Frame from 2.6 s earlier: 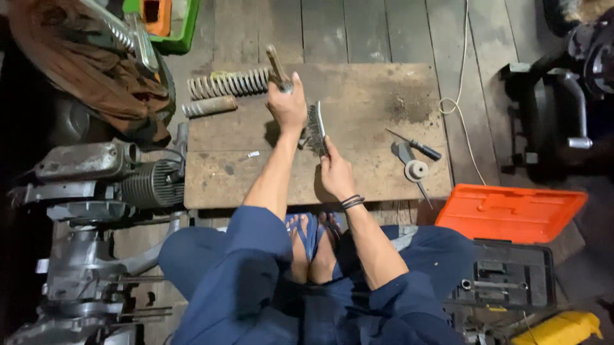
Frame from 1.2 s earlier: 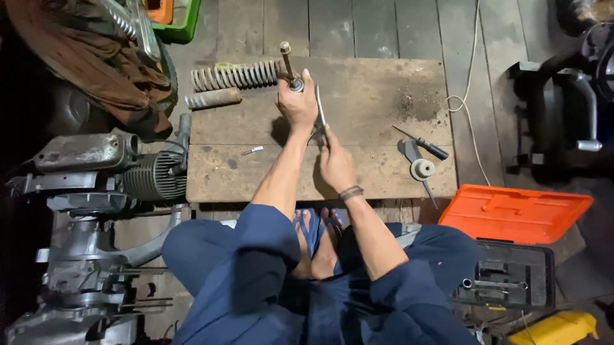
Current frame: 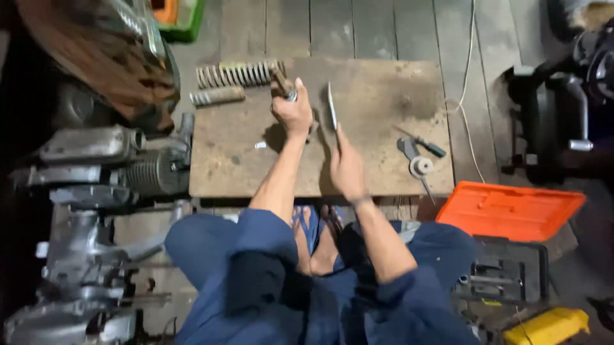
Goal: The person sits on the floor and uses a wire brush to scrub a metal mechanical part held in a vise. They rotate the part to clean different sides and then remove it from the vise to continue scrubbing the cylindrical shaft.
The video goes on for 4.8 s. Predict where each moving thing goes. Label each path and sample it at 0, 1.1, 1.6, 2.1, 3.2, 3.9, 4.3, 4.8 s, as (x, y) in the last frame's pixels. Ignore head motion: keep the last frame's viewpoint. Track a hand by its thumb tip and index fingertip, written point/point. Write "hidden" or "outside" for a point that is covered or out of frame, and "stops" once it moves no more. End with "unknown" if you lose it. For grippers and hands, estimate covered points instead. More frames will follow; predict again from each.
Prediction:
metal shock absorber shaft: (290, 95) (311, 120) (318, 126) (304, 125) (299, 123) (313, 140) (325, 131) (321, 130)
wire brush: (333, 115) (326, 125) (333, 141) (399, 137) (370, 134) (340, 135) (340, 162) (338, 161)
left hand: (299, 86)/(292, 93) (320, 107)/(313, 116) (327, 110)/(322, 119) (317, 113)/(312, 121) (323, 112)/(317, 122) (328, 125)/(323, 130) (337, 117)/(330, 124) (336, 120)/(329, 125)
right hand: (336, 155)/(336, 133) (330, 160)/(329, 135) (335, 169)/(336, 146) (381, 154)/(391, 153) (355, 148)/(360, 148) (345, 167)/(347, 141) (342, 180)/(343, 161) (341, 187)/(344, 166)

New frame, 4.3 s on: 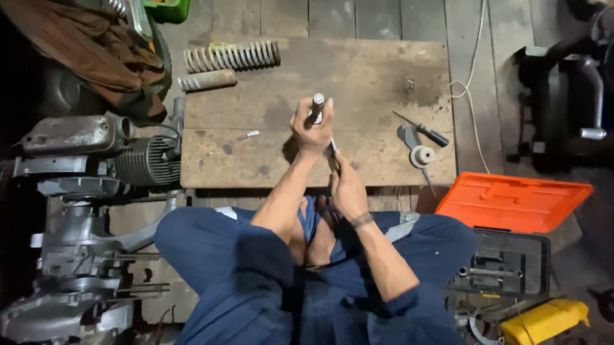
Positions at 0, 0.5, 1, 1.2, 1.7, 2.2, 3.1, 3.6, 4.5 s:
metal shock absorber shaft: (315, 117) (311, 116) (315, 120) (314, 116) (312, 119) (315, 113) (321, 104) stops
wire brush: (333, 149) (331, 149) (338, 149) (329, 121) (330, 134) (330, 151) (330, 132) (335, 130) (338, 141)
left hand: (328, 102)/(321, 110) (327, 105)/(319, 110) (327, 105)/(319, 110) (327, 108)/(318, 112) (329, 107)/(320, 110) (330, 102)/(320, 107) (336, 92)/(327, 102) stops
right hand: (335, 169)/(336, 148) (334, 176)/(337, 154) (337, 175)/(340, 151) (327, 153)/(334, 130) (326, 163)/(330, 138) (327, 178)/(333, 153) (329, 144)/(330, 122) (331, 147)/(335, 123) (342, 163)/(342, 140)

